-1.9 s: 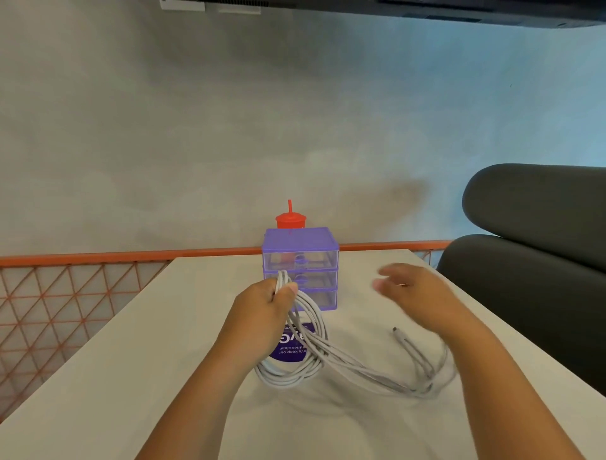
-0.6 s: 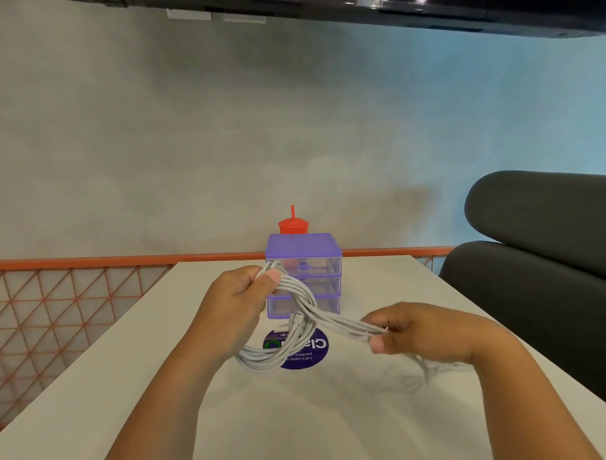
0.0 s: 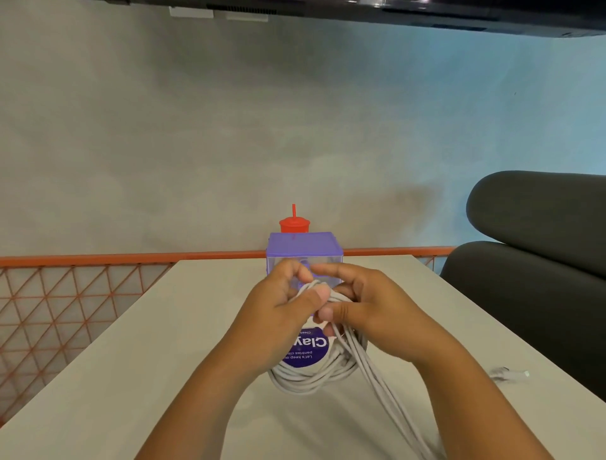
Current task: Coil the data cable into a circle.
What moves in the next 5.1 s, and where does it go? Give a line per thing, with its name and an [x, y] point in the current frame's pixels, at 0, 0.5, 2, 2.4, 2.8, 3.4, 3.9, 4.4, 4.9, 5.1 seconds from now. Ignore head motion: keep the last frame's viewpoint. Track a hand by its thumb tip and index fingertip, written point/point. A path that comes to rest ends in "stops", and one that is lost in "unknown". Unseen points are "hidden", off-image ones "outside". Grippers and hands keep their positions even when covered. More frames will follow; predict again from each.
bundle of white data cables: [320, 343] [330, 350] [315, 334] [327, 353] [326, 346] [333, 326] [322, 343] [313, 314] [290, 290] [286, 288]
left hand: [322, 282]/[317, 289] [341, 280]/[354, 299] [303, 281]/[305, 281] [321, 293]/[326, 302] [311, 283]/[321, 283] [309, 287]/[332, 300] [317, 276]/[325, 315] [279, 255]/[292, 285] [222, 254]/[242, 272] [222, 261]/[241, 277]
right hand: [315, 311]/[299, 270] [338, 298]/[299, 269] [329, 317]/[332, 269] [339, 300]/[338, 306] [326, 304]/[344, 294] [349, 284]/[354, 291] [338, 293]/[371, 303] [329, 280]/[327, 254] [293, 342]/[286, 339] [304, 316]/[303, 308]

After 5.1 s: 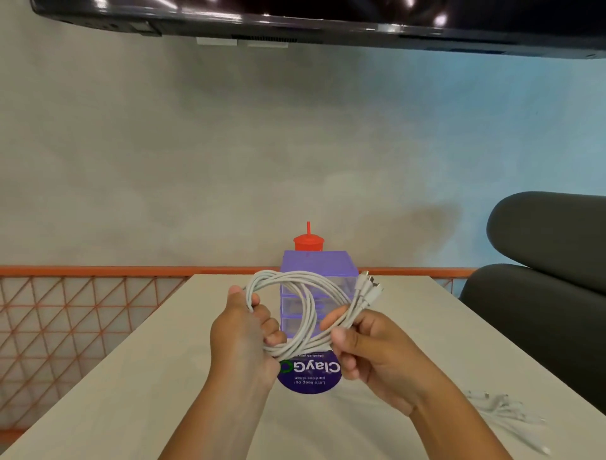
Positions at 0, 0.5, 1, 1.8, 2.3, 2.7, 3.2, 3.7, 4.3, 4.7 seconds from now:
bundle of white data cables: [301, 313] [308, 316] [341, 309] [304, 307] [325, 319] [330, 322] [307, 317] [283, 311] [307, 285] [269, 298]
left hand: [237, 282]/[256, 299] [262, 273]/[287, 297] [353, 305]/[366, 306] [262, 260]/[281, 284] [290, 269]/[308, 296] [292, 274]/[305, 296] [274, 261]/[287, 284] [251, 262]/[268, 283] [307, 278]/[333, 286] [223, 261]/[250, 272]
right hand: [320, 345]/[318, 335] [318, 311]/[320, 334] [334, 346]/[326, 338] [323, 302]/[299, 321] [327, 314]/[326, 300] [332, 318]/[335, 306] [325, 320]/[309, 335] [311, 324]/[319, 342] [311, 295]/[299, 301] [288, 367]/[273, 370]

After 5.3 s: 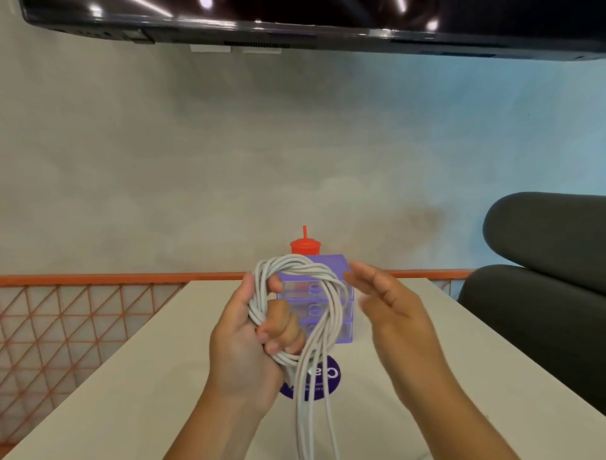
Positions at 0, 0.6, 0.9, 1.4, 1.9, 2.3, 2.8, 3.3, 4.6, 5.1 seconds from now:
bundle of white data cables: [301, 313] [334, 336] [314, 325] [323, 380] [317, 341] [317, 341] [308, 324] [286, 316] [297, 302] [244, 299]
left hand: [251, 274]/[279, 293] [280, 267]/[304, 332] [268, 260]/[280, 314] [326, 285]/[314, 354] [292, 267]/[290, 319] [291, 262]/[289, 316] [257, 256]/[276, 306] [235, 260]/[255, 299] [251, 255]/[280, 303] [179, 252]/[203, 288]
right hand: [356, 291]/[338, 263] [358, 267]/[342, 317] [353, 279]/[312, 286] [317, 320]/[316, 339] [329, 317]/[335, 295] [305, 319]/[316, 271] [311, 323]/[318, 275] [330, 311]/[307, 286] [306, 337]/[301, 339] [346, 369]/[344, 372]

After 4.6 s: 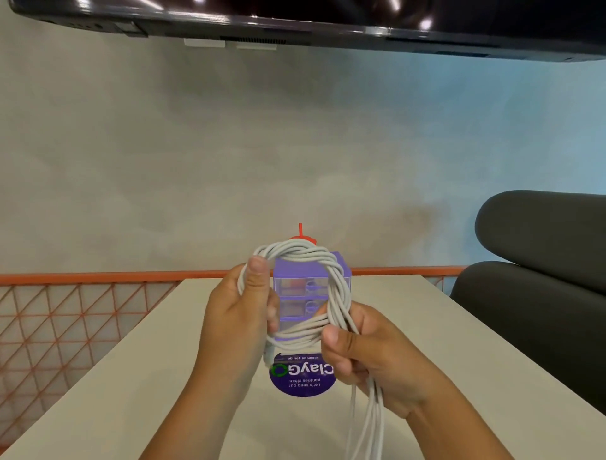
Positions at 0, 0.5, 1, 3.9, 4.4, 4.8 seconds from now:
bundle of white data cables: [298, 299] [244, 296] [159, 294] [339, 309] [287, 295] [312, 308]
left hand: [253, 251]/[282, 300] [178, 249]/[203, 285] [102, 269]/[119, 292] [292, 262]/[343, 298] [230, 264]/[290, 291] [272, 269]/[310, 294]
right hand: [309, 333]/[302, 335] [345, 364]/[344, 367] [423, 319]/[429, 329] [320, 334]/[315, 315] [381, 328]/[371, 322] [317, 353]/[310, 333]

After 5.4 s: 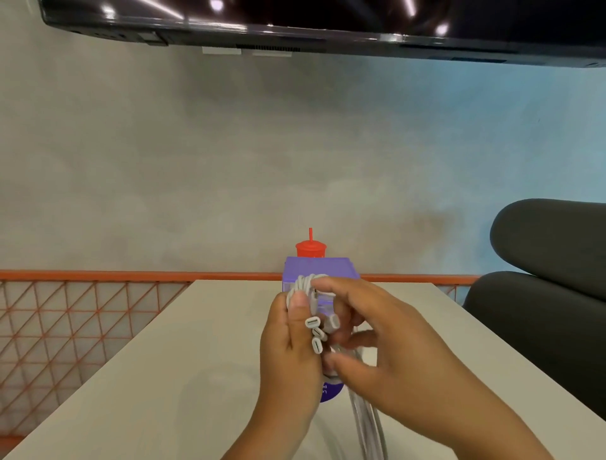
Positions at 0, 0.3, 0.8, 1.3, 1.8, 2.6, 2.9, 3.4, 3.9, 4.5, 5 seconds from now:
bundle of white data cables: [317, 322] [331, 327] [308, 338] [249, 304] [279, 297] [316, 292] [312, 303] [344, 308] [357, 320] [339, 320] [332, 314]
left hand: [303, 281]/[330, 296] [323, 277]/[342, 291] [264, 295]/[279, 318] [199, 275]/[221, 286] [245, 270]/[264, 283] [303, 282]/[317, 286] [251, 269]/[284, 315] [277, 271]/[301, 327] [295, 274]/[309, 334] [323, 309]/[309, 341] [318, 280]/[358, 301]
right hand: [312, 349]/[294, 292] [311, 344]/[301, 294] [461, 240]/[446, 232] [516, 243]/[494, 233] [405, 283]/[401, 264] [337, 296]/[327, 277] [352, 293]/[333, 292] [405, 269]/[400, 297] [420, 271]/[424, 306] [391, 269]/[378, 296] [365, 278]/[341, 280]

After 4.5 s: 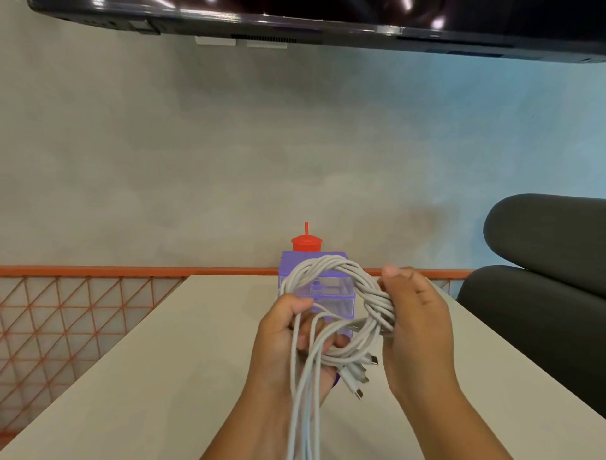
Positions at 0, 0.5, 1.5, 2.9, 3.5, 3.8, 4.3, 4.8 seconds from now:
bundle of white data cables: [336, 313] [329, 307] [323, 300] [309, 285] [341, 294] [336, 292] [296, 278] [215, 262]
left hand: [320, 302]/[307, 334] [315, 273]/[356, 294] [323, 279]/[339, 275] [280, 261]/[323, 273] [341, 295]/[374, 313] [350, 307]/[366, 301] [292, 295]/[299, 260] [165, 256]/[218, 269]
right hand: [389, 262]/[375, 289] [362, 270]/[339, 273] [360, 300]/[355, 258] [355, 301]/[319, 282] [332, 301]/[335, 289] [316, 321]/[318, 273] [323, 295]/[292, 343] [367, 335]/[347, 363]

